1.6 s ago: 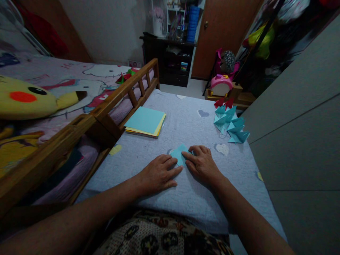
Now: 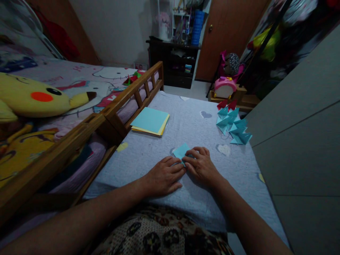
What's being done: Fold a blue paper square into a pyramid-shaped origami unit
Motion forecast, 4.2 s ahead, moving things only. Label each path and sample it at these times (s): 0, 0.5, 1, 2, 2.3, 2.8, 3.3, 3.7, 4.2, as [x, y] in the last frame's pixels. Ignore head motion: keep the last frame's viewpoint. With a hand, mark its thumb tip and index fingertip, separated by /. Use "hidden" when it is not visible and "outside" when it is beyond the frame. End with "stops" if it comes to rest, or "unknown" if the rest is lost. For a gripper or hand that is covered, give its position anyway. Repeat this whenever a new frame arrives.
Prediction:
folded blue origami paper: [181, 152] [182, 154] [184, 155] [193, 143] [190, 140] [191, 143] [191, 140] [190, 143] [190, 143]
left hand: [181, 184]/[188, 172] [181, 185]/[188, 172] [176, 167]/[178, 152] [188, 147]/[185, 148] [185, 147]/[182, 136] [189, 151]/[190, 143] [190, 149]/[187, 140] [189, 149]/[187, 147] [191, 149]/[191, 147]
right hand: [186, 163]/[182, 161] [186, 158]/[183, 150] [190, 158]/[191, 151] [201, 151]/[202, 143] [201, 150]/[199, 149] [200, 151]/[197, 144] [201, 149]/[203, 146] [202, 150]/[198, 145] [201, 152]/[198, 147]

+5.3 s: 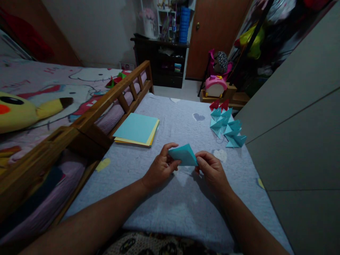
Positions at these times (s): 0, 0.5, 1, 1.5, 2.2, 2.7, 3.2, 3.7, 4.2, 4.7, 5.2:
folded blue origami paper: [184, 155] [185, 161] [185, 161] [185, 163] [184, 159] [182, 156] [183, 156] [184, 156] [182, 155] [182, 156] [182, 151]
left hand: [180, 162]/[177, 147] [179, 165]/[180, 152] [180, 167]/[181, 154] [179, 167]/[178, 154] [181, 166]/[181, 161] [179, 161]/[178, 159] [180, 163]/[181, 162] [180, 160]/[181, 161] [181, 161]/[182, 161] [182, 160]/[181, 158] [181, 159]/[177, 146]
right hand: [196, 158]/[195, 160] [195, 159]/[196, 160] [194, 160]/[194, 160] [194, 159]/[194, 160] [198, 158]/[197, 157] [194, 162]/[195, 158] [195, 161]/[197, 156] [195, 162]/[196, 154] [194, 166]/[192, 159] [195, 170]/[193, 160] [199, 160]/[197, 156]

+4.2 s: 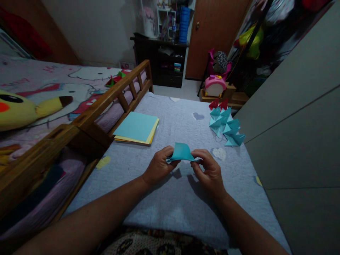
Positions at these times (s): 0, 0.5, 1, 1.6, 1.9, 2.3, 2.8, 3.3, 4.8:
left hand: [180, 159]/[181, 159] [181, 157]/[180, 155] [180, 157]/[177, 144] [179, 160]/[177, 144] [177, 157]/[176, 143] [178, 158]/[174, 148] [179, 159]/[184, 159] [179, 162]/[185, 155] [178, 163]/[184, 162]
right hand: [193, 163]/[191, 156] [194, 167]/[193, 158] [198, 157]/[196, 153] [193, 156]/[190, 156] [196, 155]/[191, 155] [194, 155]/[190, 156] [189, 158]/[187, 158] [187, 161]/[185, 158] [188, 163]/[186, 159]

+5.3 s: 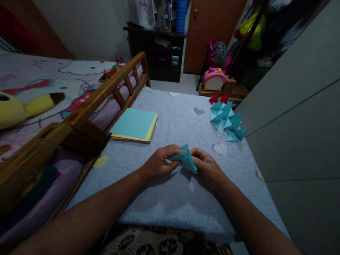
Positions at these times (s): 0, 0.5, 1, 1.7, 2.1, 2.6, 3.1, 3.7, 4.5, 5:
folded blue origami paper: [185, 159] [186, 163] [186, 161] [186, 154] [187, 156] [185, 161] [184, 163] [185, 167] [187, 166] [187, 163]
left hand: [182, 163]/[188, 159] [182, 166]/[193, 160] [181, 165]/[192, 148] [179, 160]/[187, 156] [179, 159]/[186, 156] [179, 163]/[188, 160] [179, 164]/[182, 164] [182, 169]/[185, 170] [184, 171]/[187, 172] [186, 171]/[190, 171]
right hand: [189, 157]/[190, 159] [189, 158]/[192, 161] [189, 158]/[192, 162] [196, 159]/[197, 156] [196, 160]/[195, 162] [193, 161]/[195, 167] [190, 165]/[188, 157] [189, 163]/[192, 162] [191, 156]/[194, 159] [192, 154]/[194, 157]

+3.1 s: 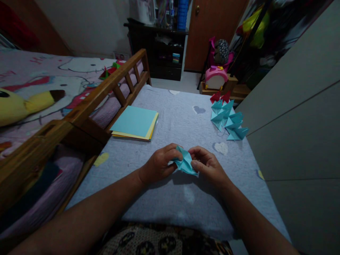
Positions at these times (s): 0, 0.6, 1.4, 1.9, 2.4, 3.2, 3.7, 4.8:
folded blue origami paper: [185, 161] [186, 166] [188, 165] [188, 162] [184, 156] stops
left hand: [179, 163]/[183, 162] [182, 167]/[186, 168] [185, 170]/[188, 170] [186, 169]/[191, 169] [185, 165]/[188, 164] [184, 164]/[187, 163] [183, 164]/[186, 163] [182, 162]/[186, 161]
right hand: [191, 163]/[189, 156] [190, 162]/[192, 161] [191, 154]/[195, 158] [192, 152]/[195, 155] [193, 160]/[189, 153] [195, 162]/[191, 163] [190, 165]/[186, 161] [191, 166]/[185, 167]

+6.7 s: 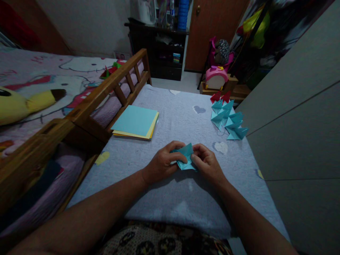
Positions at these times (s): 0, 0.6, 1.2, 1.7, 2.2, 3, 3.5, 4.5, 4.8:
folded blue origami paper: [185, 157] [185, 156] [183, 154] [182, 155] [185, 164] [187, 168] [189, 168] [183, 152] [183, 152]
left hand: [183, 163]/[187, 164] [184, 161]/[185, 160] [185, 163]/[184, 160] [185, 163]/[183, 162] [183, 164]/[185, 166] [185, 170]/[186, 173] [186, 169]/[186, 171] [181, 159]/[178, 155] [183, 162]/[180, 156]
right hand: [190, 157]/[190, 154] [198, 156]/[196, 152] [193, 160]/[189, 161] [194, 160]/[190, 159] [193, 158]/[192, 161] [192, 159]/[188, 160] [194, 158]/[190, 161] [194, 161]/[189, 154] [193, 161]/[189, 155]

